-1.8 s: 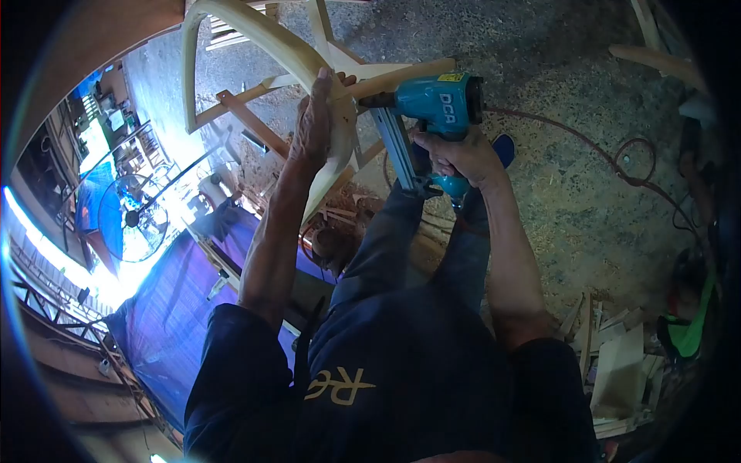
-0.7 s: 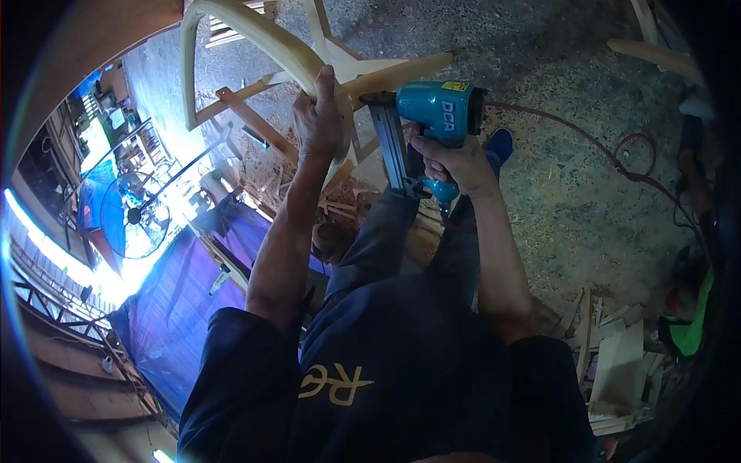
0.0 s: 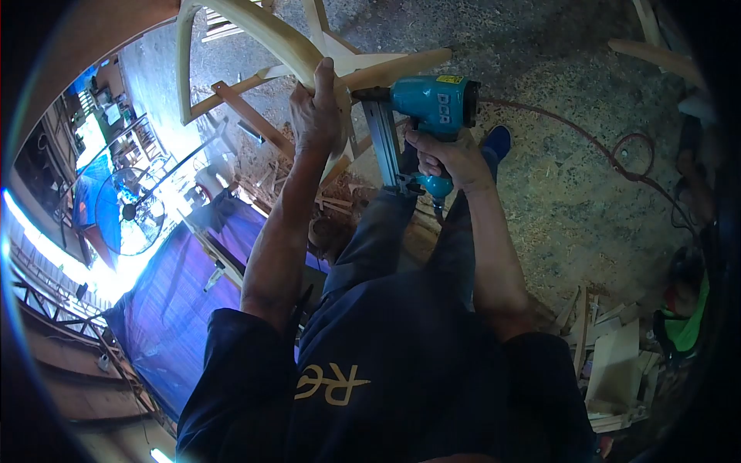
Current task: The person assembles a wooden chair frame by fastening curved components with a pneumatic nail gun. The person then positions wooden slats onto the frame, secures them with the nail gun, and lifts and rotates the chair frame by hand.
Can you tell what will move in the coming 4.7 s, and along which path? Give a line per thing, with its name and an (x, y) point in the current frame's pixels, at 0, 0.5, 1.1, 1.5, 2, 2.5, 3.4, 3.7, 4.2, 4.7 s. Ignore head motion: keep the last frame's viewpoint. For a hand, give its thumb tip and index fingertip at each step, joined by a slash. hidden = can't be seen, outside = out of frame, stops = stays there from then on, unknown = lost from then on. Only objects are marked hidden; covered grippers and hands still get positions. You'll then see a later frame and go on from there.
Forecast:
teal pneumatic nail gun: (426, 113) (427, 114) (432, 119) (423, 123) (423, 120) (411, 119) (404, 116) (392, 118) (448, 124) (514, 217)
wooden chair frame with curved armrest: (293, 90) (292, 90) (291, 91) (291, 91) (290, 89) (284, 83) (279, 81) (277, 79) (278, 90) (241, 130)
left hand: (327, 62)/(332, 80) (331, 64)/(329, 77) (327, 64)/(330, 78) (328, 65)/(330, 79) (330, 63)/(330, 75) (348, 86)/(332, 64) (327, 66)/(334, 71) (329, 69)/(333, 71) (320, 62)/(328, 72) (299, 171)/(279, 154)
right hand: (411, 136)/(409, 136) (409, 136)/(408, 131) (410, 140)/(411, 137) (403, 148)/(408, 143) (403, 141)/(407, 140) (392, 140)/(398, 133) (383, 138)/(391, 136) (371, 137)/(379, 133) (416, 145)/(424, 138) (483, 223)/(495, 217)

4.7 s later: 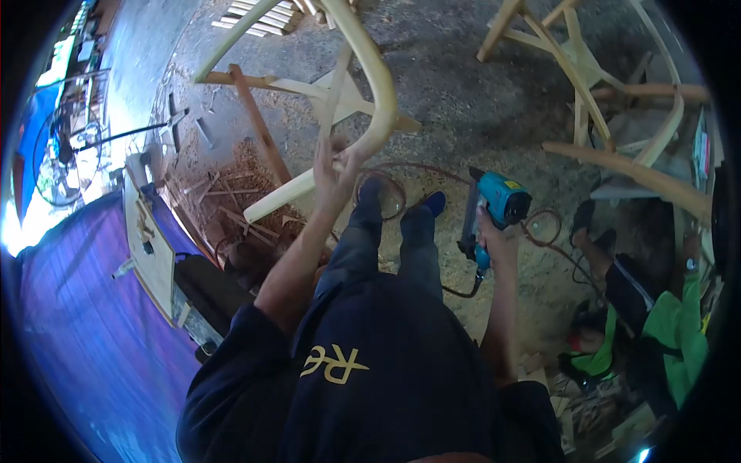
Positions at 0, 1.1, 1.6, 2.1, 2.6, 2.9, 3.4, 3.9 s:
teal pneumatic nail gun: (496, 208) outside outside outside outside stops
wooden chair frame with curved armrest: (318, 104) (274, 75) (278, 35) (273, 7) (279, 7) stops
left hand: (361, 153)/(340, 136) (282, 95)/(293, 99) outside/(302, 7) outside outside outside outside outside
right hand: (480, 210)/(482, 211) outside outside outside outside stops

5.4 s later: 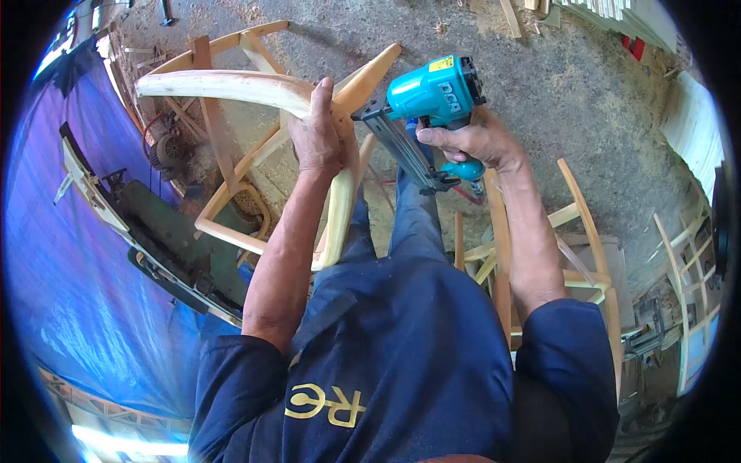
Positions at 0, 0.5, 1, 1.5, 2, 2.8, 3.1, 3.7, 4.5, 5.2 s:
teal pneumatic nail gun: (430, 104) (423, 103) (423, 107) (425, 115) (439, 125) (460, 138) (456, 158) (439, 175) (388, 254) (470, 150)
wooden chair frame with curved armrest: (272, 147) (272, 145) (272, 144) (272, 147) (271, 149) (269, 159) (268, 162) (250, 183) (239, 205) (279, 162)
left hand: (325, 84)/(326, 89) (326, 83)/(327, 89) (328, 84)/(323, 85) (326, 84)/(330, 90) (324, 84)/(328, 87) (341, 115)/(332, 114) (348, 130)/(336, 125) (354, 169)/(315, 149) (260, 220)/(234, 197) (359, 184)/(293, 145)
right hand: (421, 138)/(425, 126) (416, 139)/(419, 125) (411, 144)/(417, 127) (415, 149)/(417, 127) (423, 151)/(429, 127) (440, 155)/(449, 145) (435, 174)/(445, 165) (417, 187)/(432, 175) (369, 250)/(386, 238) (447, 154)/(456, 157)

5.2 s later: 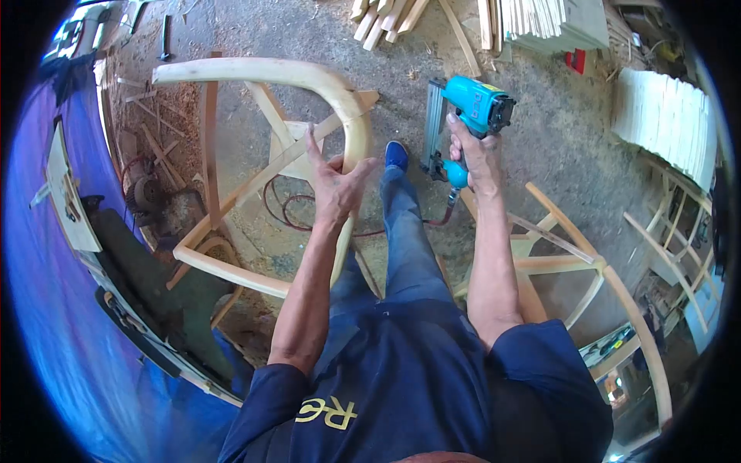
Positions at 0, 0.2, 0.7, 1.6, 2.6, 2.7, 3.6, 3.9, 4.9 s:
teal pneumatic nail gun: (469, 116) (472, 118) (473, 118) (447, 217) (190, 326) (176, 318) (93, 290) (97, 280) (100, 280)
left hand: (374, 161)/(308, 132) (370, 161)/(309, 130) (363, 161)/(309, 132) (274, 240)/(241, 206) (239, 335)/(237, 327) (219, 333)/(216, 325) (164, 324)/(154, 316) (154, 318)/(143, 306) (158, 292)/(146, 282)
right hand: (452, 119)/(457, 127) (456, 120)/(460, 126) (458, 119)/(462, 126) (424, 223)/(433, 230) (191, 342)/(191, 335) (174, 333)/(172, 325) (91, 300)/(93, 298) (97, 291)/(97, 282) (248, 252)/(258, 246)

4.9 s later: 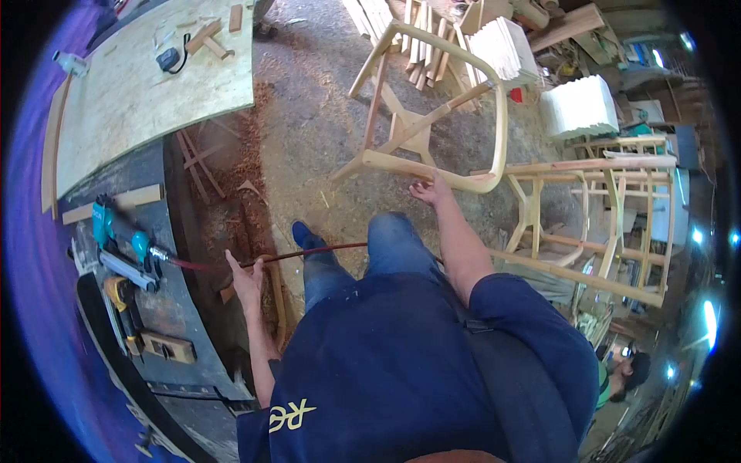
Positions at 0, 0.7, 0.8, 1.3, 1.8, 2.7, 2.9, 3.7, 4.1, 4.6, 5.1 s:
wooden chair frame with curved armrest: (423, 119) (423, 131) (426, 127) (425, 122) (433, 134) (440, 128) (441, 128) (454, 130) (472, 136) (475, 144) (486, 131)
left hand: (256, 262)/(224, 253) (248, 259)/(217, 254) (252, 256)/(219, 252) (249, 248)/(218, 257) (251, 249)/(219, 252) (410, 46)/(406, 21) (430, 49)/(430, 23) (452, 59)/(453, 38) (483, 68)/(486, 50) (494, 77)/(494, 62) (502, 20)/(505, 33)
right hand: (433, 168)/(424, 177) (430, 165)/(421, 172) (430, 163)/(422, 170) (430, 165)/(429, 168) (463, 189)/(459, 192) (461, 199)/(467, 212) (464, 196)/(469, 210) (485, 184)/(485, 192) (496, 196)/(495, 207) (502, 195)/(503, 209) (505, 73)/(512, 91)

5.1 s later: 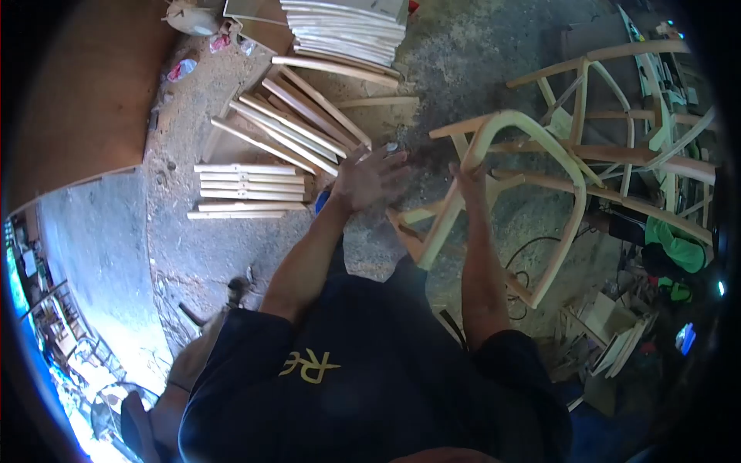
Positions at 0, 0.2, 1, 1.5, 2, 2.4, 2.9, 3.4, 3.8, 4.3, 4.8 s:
wooden chair frame with curved armrest: (492, 203) (497, 198) (466, 235) stops
left hand: (362, 142)/(393, 146) (327, 161)/(335, 153) (300, 91)/(292, 98) (353, 26)/(332, 30) outside outside outside outside stops
right hand: (455, 168)/(481, 163) (456, 170)/(486, 164) (497, 89)/(502, 85) (496, 117)/(494, 117) (528, 43)/(525, 48) outside outside outside outside outside outside

